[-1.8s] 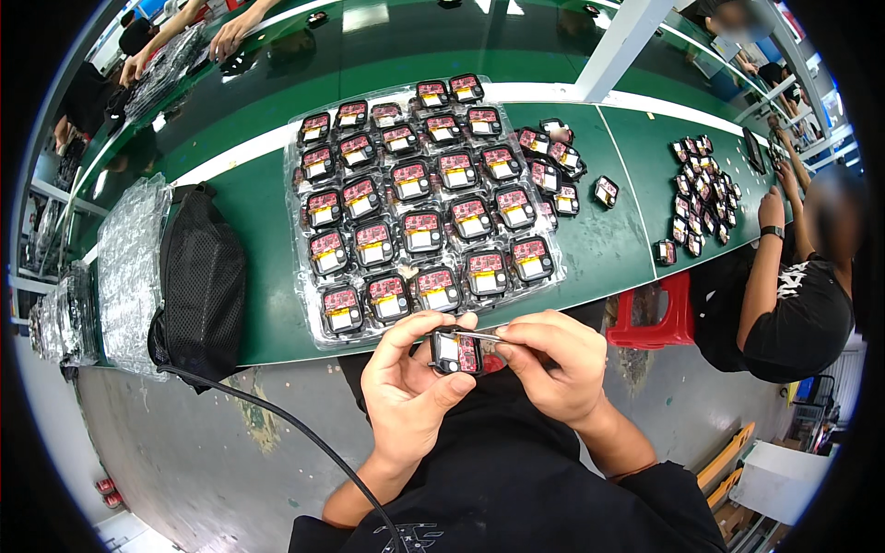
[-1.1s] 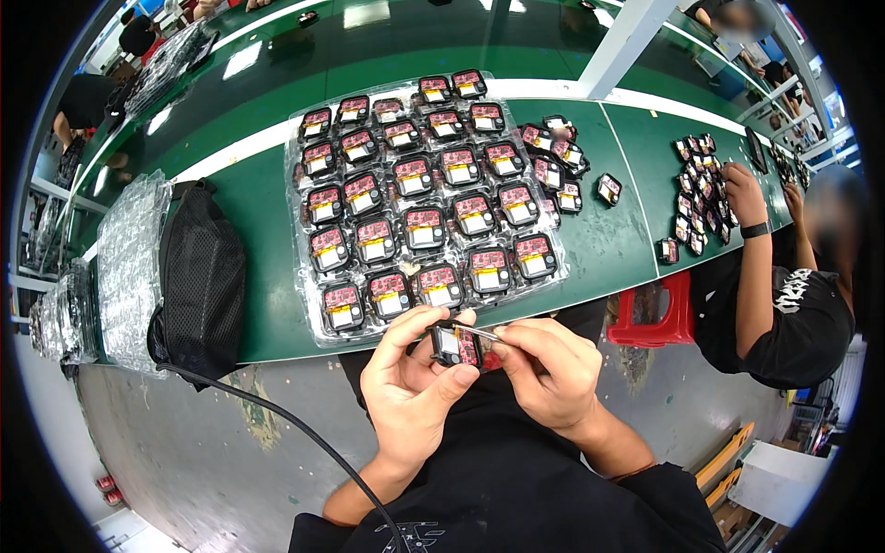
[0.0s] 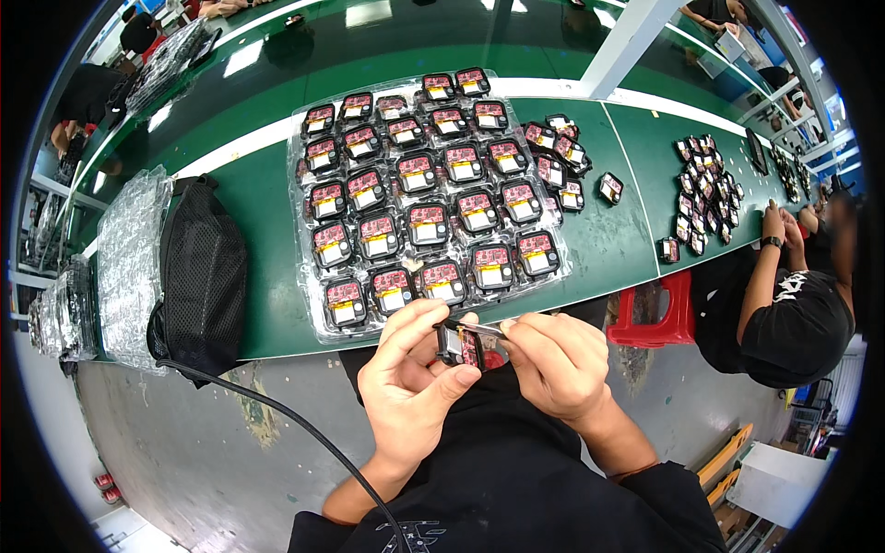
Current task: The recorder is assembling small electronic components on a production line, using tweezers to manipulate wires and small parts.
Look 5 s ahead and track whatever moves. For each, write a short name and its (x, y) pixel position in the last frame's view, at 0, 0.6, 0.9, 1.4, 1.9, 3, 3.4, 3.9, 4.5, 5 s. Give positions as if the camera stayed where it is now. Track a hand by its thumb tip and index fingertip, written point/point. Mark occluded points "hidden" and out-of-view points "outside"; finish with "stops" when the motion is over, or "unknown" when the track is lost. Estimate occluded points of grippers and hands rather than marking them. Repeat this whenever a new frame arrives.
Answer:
metal tweezers: (496, 333) (496, 334) (497, 338) (489, 341) (526, 354) (417, 102) (471, 153) (525, 177) (458, 145) (521, 153)
black smartwatch case with red circuit board: (460, 344) (459, 345) (460, 345) (455, 348) (451, 355) (394, 97) stops
clear plastic tray: (133, 268) (133, 268) (133, 268) (133, 268) (133, 268) (133, 268) (133, 268) (126, 274) (216, 239) (284, 223)
left hand: (478, 373)/(444, 309) (476, 373)/(443, 310) (478, 371)/(445, 307) (473, 372)/(439, 309) (477, 383)/(433, 331) (328, 389)/(328, 384) (152, 378)/(134, 359) (133, 340)/(124, 325) (194, 409)/(204, 441) (216, 413)/(229, 450)
right hand: (509, 338)/(511, 325) (513, 341)/(510, 328) (500, 346)/(506, 334) (496, 350)/(497, 335) (497, 373)/(507, 337) (434, 102)/(413, 97) (484, 159)/(445, 144) (528, 184)/(490, 168) (437, 146)/(434, 149) (473, 201)/(462, 188)

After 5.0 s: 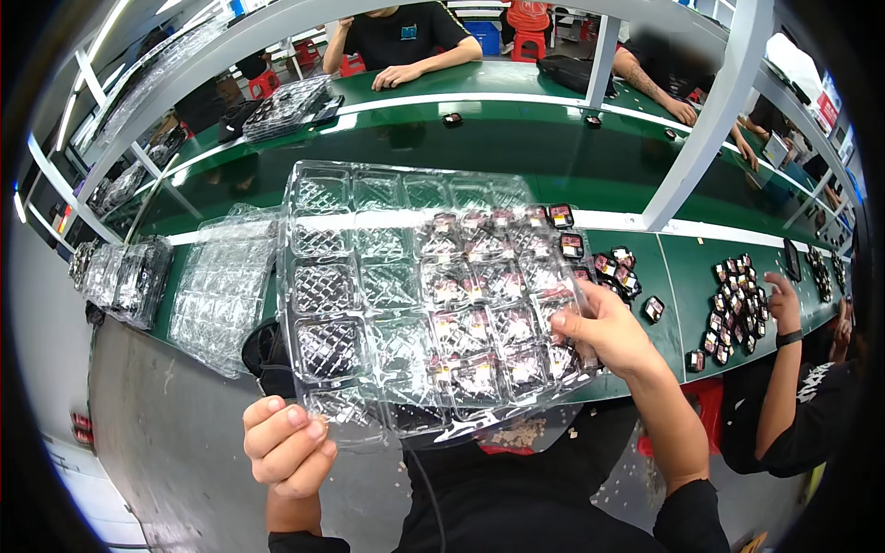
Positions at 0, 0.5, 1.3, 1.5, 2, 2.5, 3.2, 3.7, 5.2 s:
metal tweezers: (590, 281) (634, 284) (567, 217) (580, 227) (625, 263) (661, 295) (589, 407) (568, 421) (554, 405)
clear plastic tray: (422, 297) (525, 304) (504, 303) (506, 303) (509, 287) stops
black smartwatch case with red circuit board: (653, 308) (653, 308) (653, 308) (653, 308) (653, 308) (652, 307) (576, 394) (553, 398) (522, 410)
left hand: (329, 415)/(335, 443) (274, 400)/(266, 398) (464, 412)/(459, 386) (482, 411)/(483, 388) (509, 400)/(508, 381) (507, 401)/(505, 380) (566, 416)/(566, 380) (541, 402)/(545, 388) (534, 436)/(520, 373)
right hand: (554, 311)/(546, 300) (615, 302)/(615, 282) (577, 228)/(570, 211) (558, 231)/(554, 213) (560, 352)/(551, 326) (650, 308)/(664, 289) (564, 410)/(591, 366) (540, 425)/(570, 373) (545, 411)/(556, 398)

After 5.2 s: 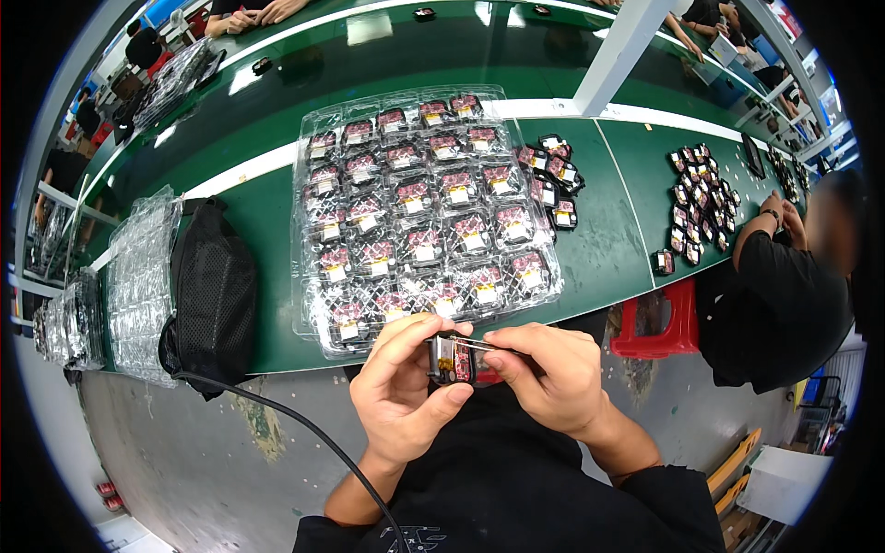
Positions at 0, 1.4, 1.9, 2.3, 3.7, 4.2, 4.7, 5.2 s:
metal tweezers: (492, 347) (496, 345) (511, 328) (504, 362) (516, 340) (507, 340) (504, 344) (496, 347)
left hand: (473, 393)/(436, 316) (481, 392)/(442, 323) (470, 389)/(436, 312) (480, 390)/(458, 320) (458, 366)/(441, 306) (463, 377)/(444, 314) (460, 377)/(446, 314) (465, 377)/(454, 318)
right hand: (483, 356)/(493, 338) (493, 351)/(503, 343) (497, 342)/(507, 321) (481, 369)/(482, 343) (521, 358)/(505, 319) (525, 356)/(528, 335) (526, 362)/(528, 342) (528, 363)/(521, 341)

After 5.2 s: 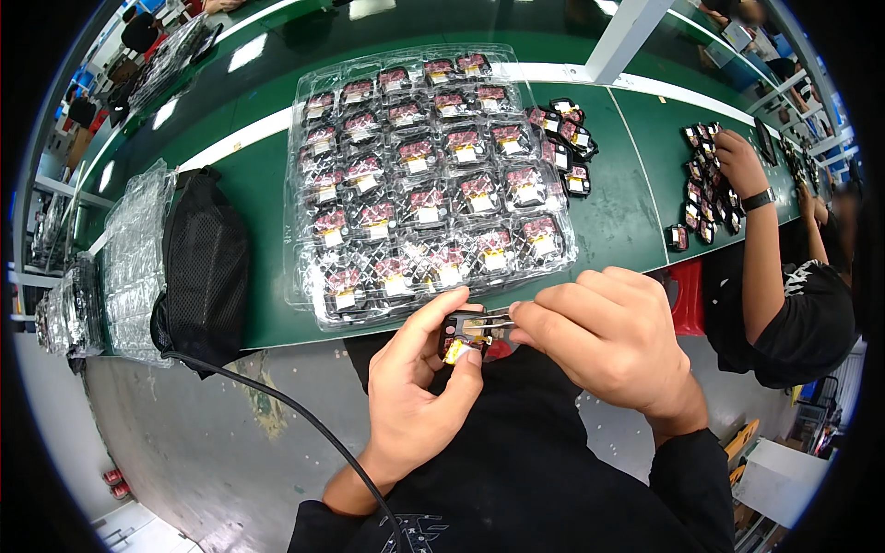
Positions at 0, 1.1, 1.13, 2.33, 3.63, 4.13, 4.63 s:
metal tweezers: (506, 319) (495, 327) (495, 327) (496, 320) (506, 335) (510, 328) (513, 341)
black smartwatch case with red circuit board: (466, 336) (463, 341) (463, 341) (454, 341) (454, 345) (447, 346) (454, 348)
left hand: (471, 352)/(460, 287) (469, 353)/(473, 298) (469, 353)/(473, 298) (466, 365)/(442, 282) (465, 373)/(443, 287) (463, 374)/(443, 298) (468, 375)/(450, 293)

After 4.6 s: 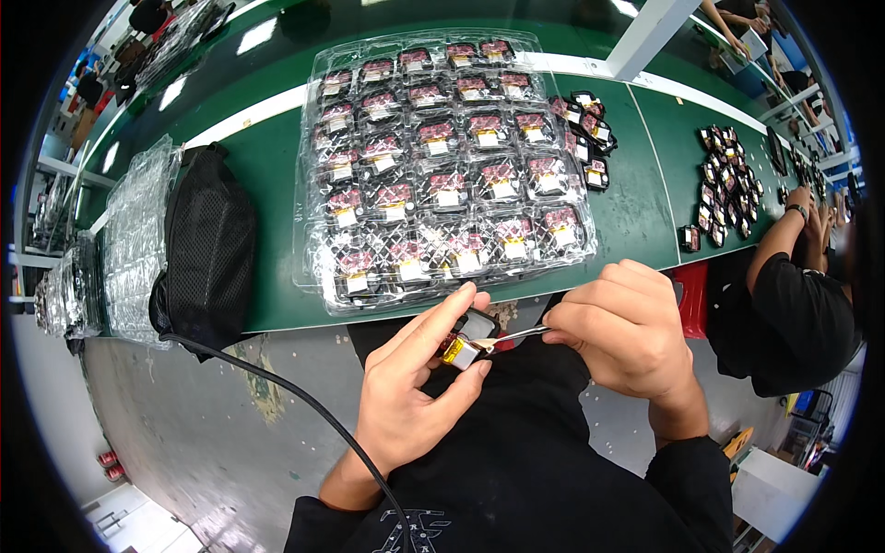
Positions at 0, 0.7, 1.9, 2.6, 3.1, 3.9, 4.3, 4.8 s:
metal tweezers: (530, 332) (528, 334) (517, 344) (523, 349) (525, 330) (510, 329) stops
black smartwatch case with red circuit board: (469, 337) (455, 327) (461, 323) (460, 322) (459, 326) (462, 316) stops
left hand: (481, 366)/(468, 280) (465, 355)/(446, 278) (474, 349)/(461, 274) (461, 324)/(462, 283) (460, 323)/(451, 288) (457, 330)/(453, 276) stops
right hand: (557, 335)/(559, 318) (549, 349)/(541, 331) (501, 345)/(485, 313) (501, 350)/(491, 320) (494, 347)/(493, 316) (514, 325)/(492, 304) (515, 314)/(492, 293) (513, 320)/(489, 302)

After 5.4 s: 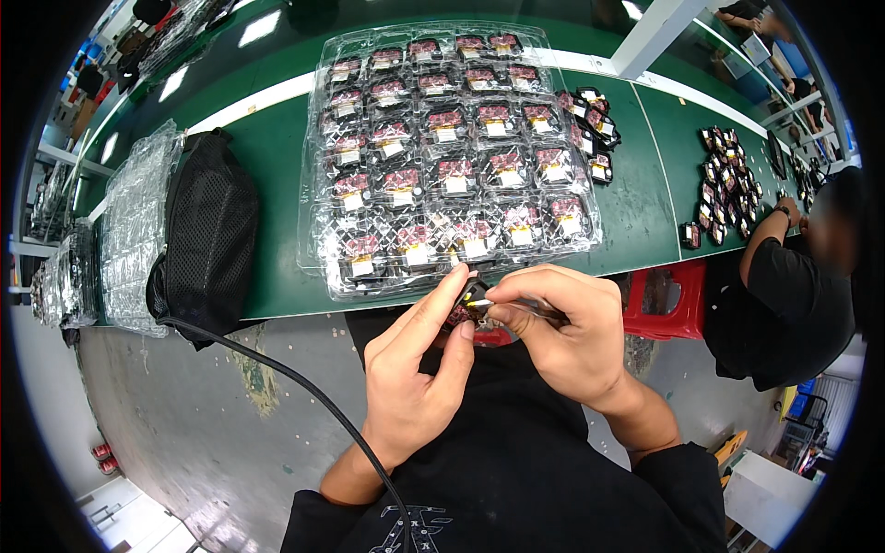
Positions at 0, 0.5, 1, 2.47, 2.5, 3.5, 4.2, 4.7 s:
metal tweezers: (534, 310) (518, 311) (532, 295) (544, 306) (543, 304) (499, 311) stops
black smartwatch case with red circuit board: (469, 306) (466, 304) (473, 312) (494, 325) (499, 321) (467, 327) stops
left hand: (462, 323)/(456, 264) (464, 330)/(456, 271) (466, 331)/(470, 287) (508, 380)/(479, 279) (514, 386)/(486, 284) (461, 375)/(450, 276) (475, 377)/(458, 279) (482, 371)/(463, 279)
right hand: (510, 307)/(496, 286) (496, 306)/(487, 281) (492, 311)/(499, 282) (502, 326)/(488, 334) (504, 323)/(485, 334) (510, 320)/(523, 296) (505, 324)/(517, 306) (507, 320)/(518, 306)

